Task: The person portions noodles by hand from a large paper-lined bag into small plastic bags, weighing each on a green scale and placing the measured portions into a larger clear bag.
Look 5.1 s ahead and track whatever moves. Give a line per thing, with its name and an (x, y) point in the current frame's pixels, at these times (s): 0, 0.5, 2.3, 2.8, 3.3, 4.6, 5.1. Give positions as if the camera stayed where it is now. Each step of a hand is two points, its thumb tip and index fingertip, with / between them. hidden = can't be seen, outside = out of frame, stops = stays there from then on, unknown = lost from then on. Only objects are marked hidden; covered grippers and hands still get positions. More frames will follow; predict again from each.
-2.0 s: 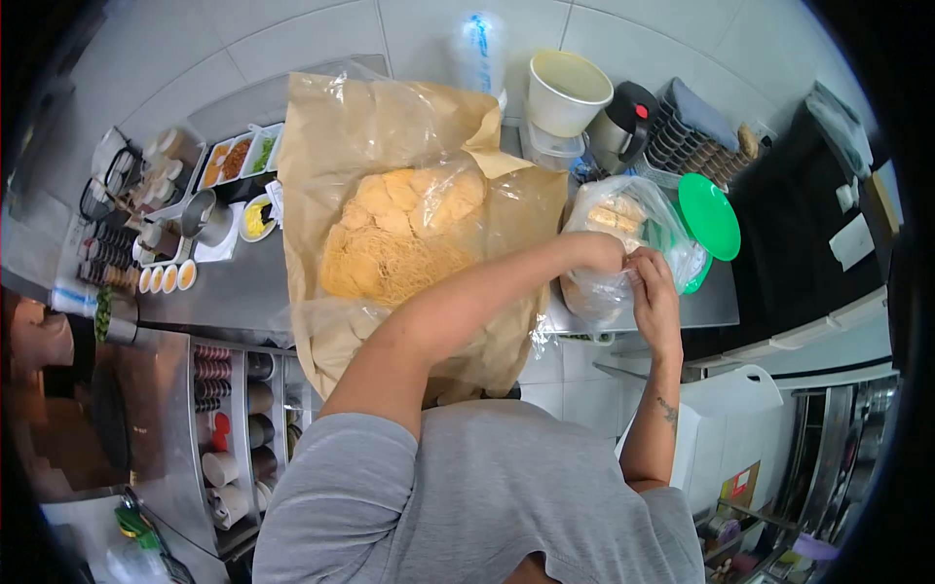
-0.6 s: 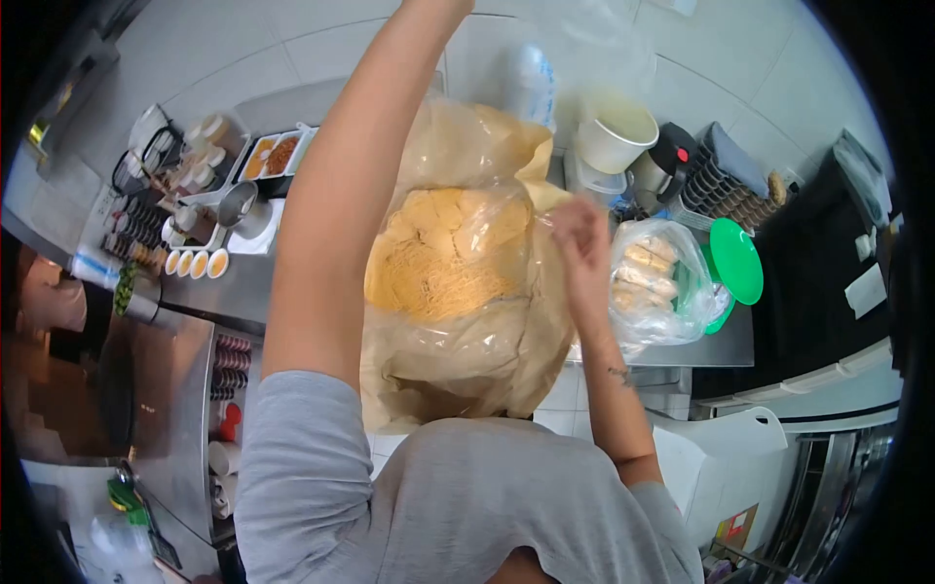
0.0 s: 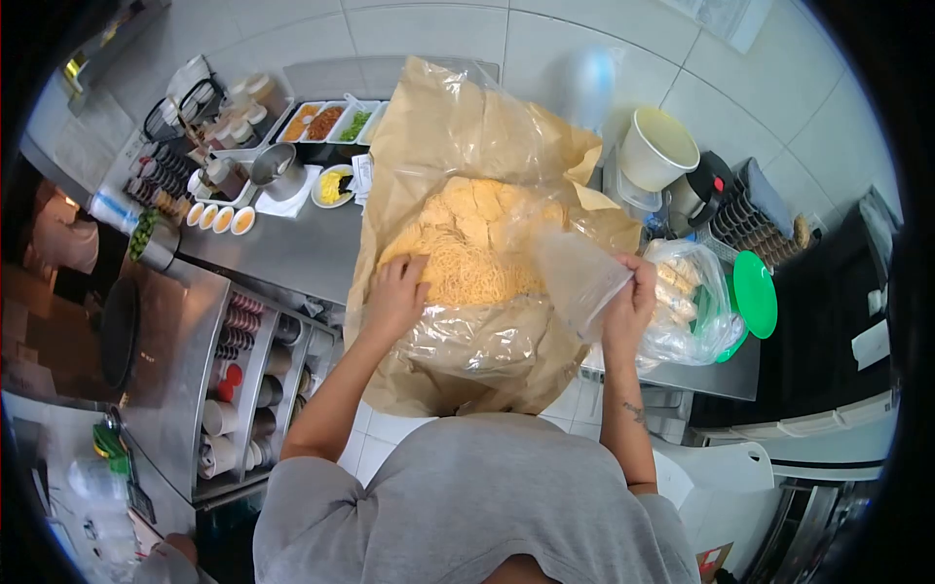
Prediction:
small clear zip bag: (579, 277) (587, 322) hidden (585, 287) (525, 311) hidden (577, 273)
handful of yellow noodles: hidden hidden hidden (546, 226) (486, 212) hidden (506, 216)
left hand: (427, 283)/(423, 256) (393, 204)/(390, 195) unknown
right hand: (624, 272)/(618, 265) (615, 297)/(608, 293) unknown

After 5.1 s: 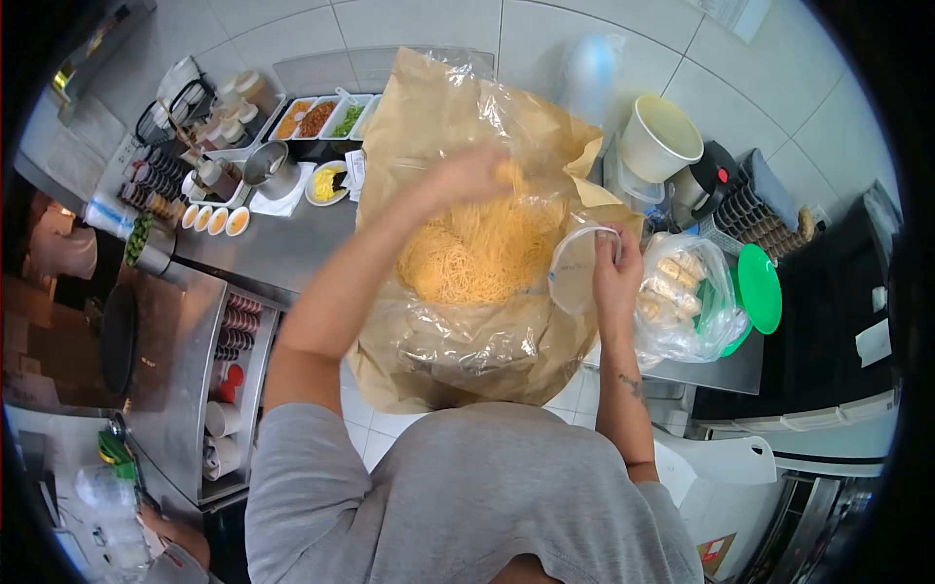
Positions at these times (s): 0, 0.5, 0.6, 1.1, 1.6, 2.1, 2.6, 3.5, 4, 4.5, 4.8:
small clear zip bag: (579, 270) (535, 234) (521, 235) (503, 266) (538, 237) (560, 242) (550, 245) (543, 248) (543, 245) (613, 195) (761, 187)
handful of yellow noodles: (504, 212) (464, 224) (468, 222) (496, 262) (516, 252) (546, 252) (545, 248) (543, 242) (541, 248) (585, 216) (748, 200)
left hand: (509, 193)/(502, 155) (458, 214)/(467, 177) (462, 222)/(470, 189) (495, 231)/(508, 219) (504, 251)/(499, 215) (537, 238)/(540, 217) (556, 240)/(564, 221) outside (469, 204)/(473, 195) (486, 282)/(483, 279) (488, 288)/(499, 264)
right hand: (603, 235)/(601, 228) (562, 214)/(567, 207) (540, 211)/(545, 204) (518, 246)/(513, 229) (567, 183)/(549, 189) (600, 199)/(584, 202) (573, 194)/(559, 198) (553, 251)/(550, 233) (552, 230)/(559, 227) (694, 142)/(679, 144) (825, 154)/(812, 143)

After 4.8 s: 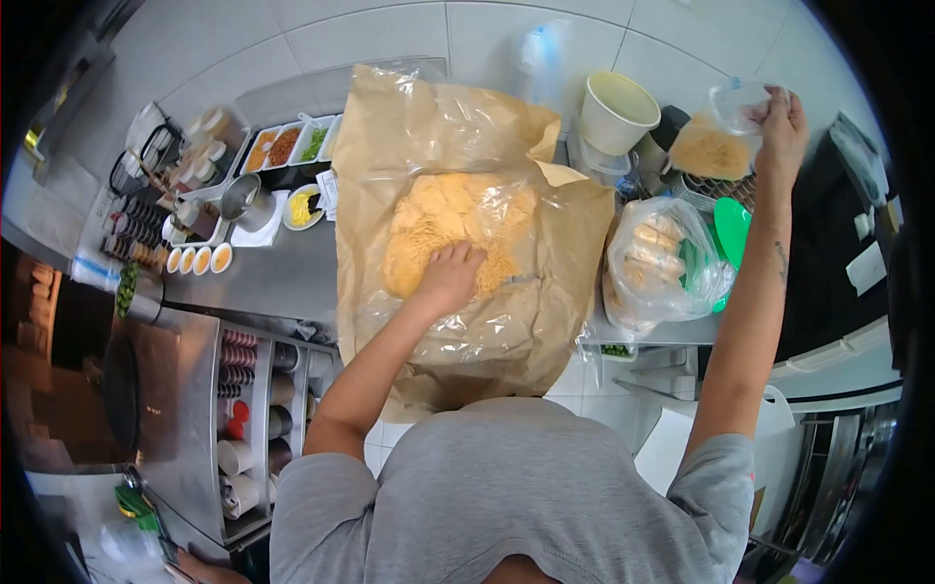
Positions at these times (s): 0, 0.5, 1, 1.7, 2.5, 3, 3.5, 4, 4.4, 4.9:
small clear zip bag: (720, 137) (749, 217) (752, 218) (726, 193) (507, 262) (512, 239) (476, 258) (484, 233) (513, 242) (508, 232)
handful of yellow noodles: (710, 152) (741, 213) (742, 215) (719, 219) (501, 280) (496, 256) (471, 263) (487, 233) (517, 247) (517, 233)
left hand: (473, 283)/(480, 258) (476, 286)/(486, 258) (476, 269)/(480, 254) (506, 244)/(511, 221) (483, 251)/(484, 241) (471, 239)/(456, 216) (459, 226)/(468, 223) (485, 227)/(480, 235) (495, 217)/(507, 231) (514, 246)/(507, 227)
right hand: (777, 92)/(763, 85) (769, 223)/(770, 219) (771, 220)/(783, 220) (766, 156)/(753, 149) (539, 234)/(536, 223) (514, 222)/(515, 214) (507, 218)/(499, 220) (492, 235)/(483, 221) (510, 237)/(503, 221) (535, 236)/(505, 225)

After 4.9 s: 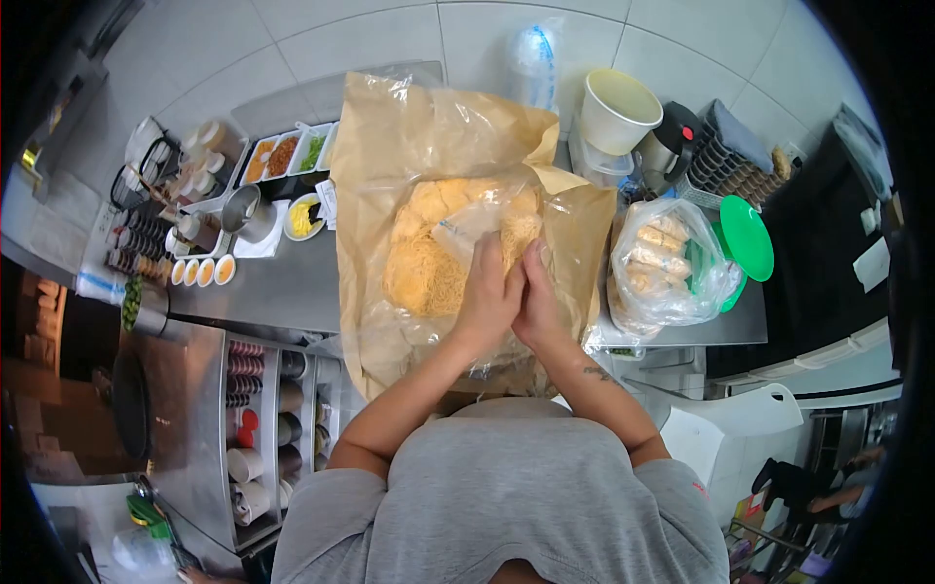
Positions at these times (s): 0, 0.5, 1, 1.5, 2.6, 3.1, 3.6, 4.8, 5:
small clear zip bag: (508, 241) (536, 267) (654, 256) (651, 249) (670, 268) stops
small clear zip bag: hidden hidden hidden hidden hidden (519, 261) (551, 315) (556, 284) (564, 284)
handful of yellow noodles: (517, 241) (539, 273) (654, 256) (651, 249) (670, 268) stops
handful of yellow noodles: hidden hidden hidden hidden hidden hidden hidden (428, 240) (414, 177)
left hand: (514, 256)/(507, 236) (525, 261)/(508, 214) (649, 239)/(650, 249) (615, 203)/(610, 204) outside (472, 221)/(478, 222) (491, 307)/(503, 280) (409, 203)/(406, 196) (399, 94)/(395, 98)
right hand: (535, 245)/(505, 234) (550, 255)/(541, 232) (687, 229)/(684, 223) (669, 243)/(670, 239) (583, 265)/(589, 246) (566, 245)/(558, 205) (561, 358)/(547, 319) (600, 310)/(597, 293) (605, 284)/(607, 287)

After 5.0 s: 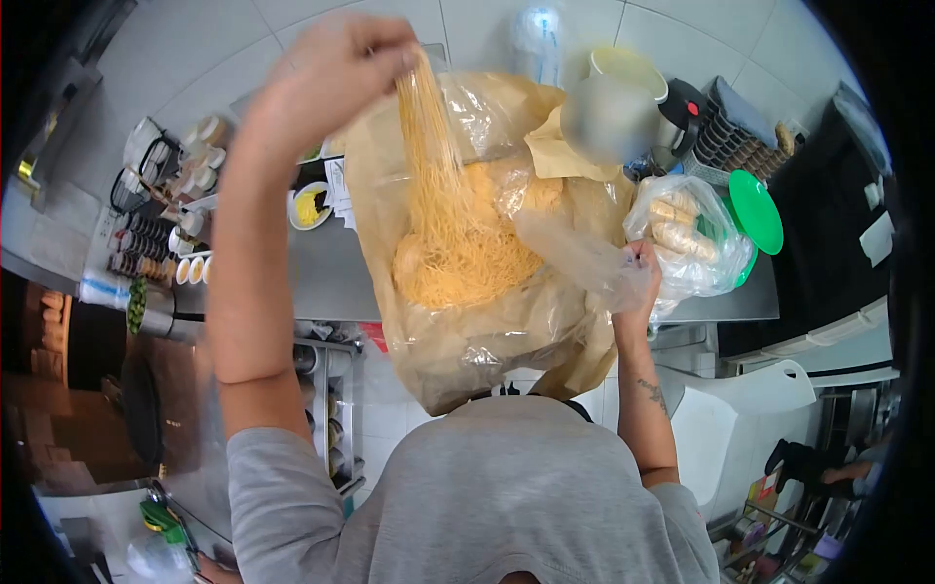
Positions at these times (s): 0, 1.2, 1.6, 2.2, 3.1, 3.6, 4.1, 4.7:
small clear zip bag: (581, 258) (597, 278) (575, 254) (542, 221) (549, 223) (544, 206) (548, 216) (555, 223)
handful of yellow noodles: (432, 146) (414, 79) (454, 166) (479, 227) (528, 234) (502, 207) (522, 224) (549, 241)
left hand: (415, 62)/(409, 68) outside unknown

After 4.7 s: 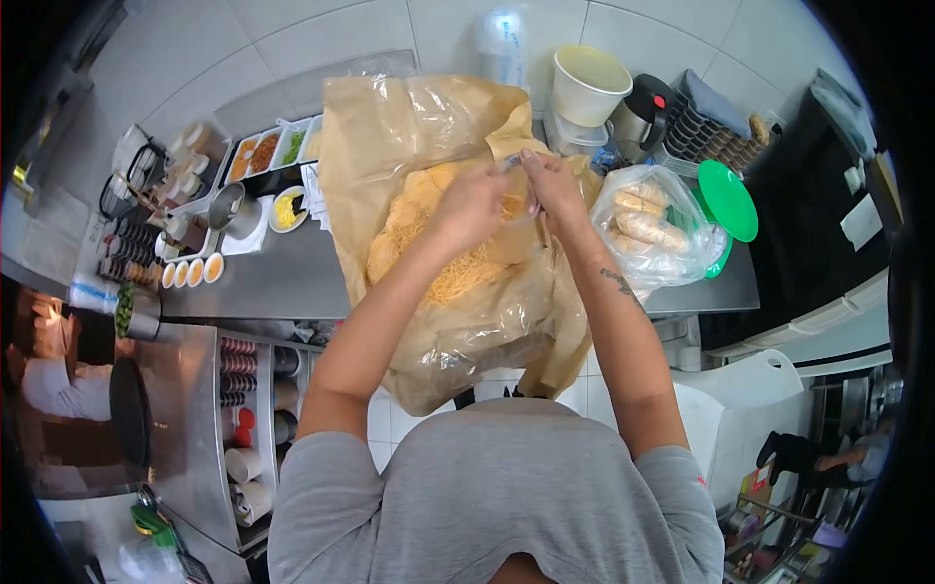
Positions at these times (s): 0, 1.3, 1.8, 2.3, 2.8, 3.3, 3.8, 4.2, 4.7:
small clear zip bag: (516, 216) (517, 208) (558, 172) (724, 132) (738, 193) (732, 180) (527, 222) (519, 233) (514, 234)
handful of yellow noodles: (510, 234) (514, 216) (555, 199) (719, 143) (733, 202) (730, 196) (520, 251) (513, 259) (502, 255)
left hand: (496, 201)/(501, 174) (430, 281)/(430, 276) (435, 300)/(430, 299) (434, 293)/(431, 294) (435, 279)/(440, 272) (441, 279)/(444, 261) (506, 204)/(501, 186) (511, 235)/(513, 225) (515, 210)/(513, 202)
right hand: (525, 149)/(512, 166) (532, 184)/(529, 171) (569, 102)/(565, 106) (764, 82)/(753, 82) (747, 169)/(750, 168) (757, 137)/(745, 139) (555, 170)/(547, 169) (556, 203)/(547, 189) (564, 197)/(563, 198)

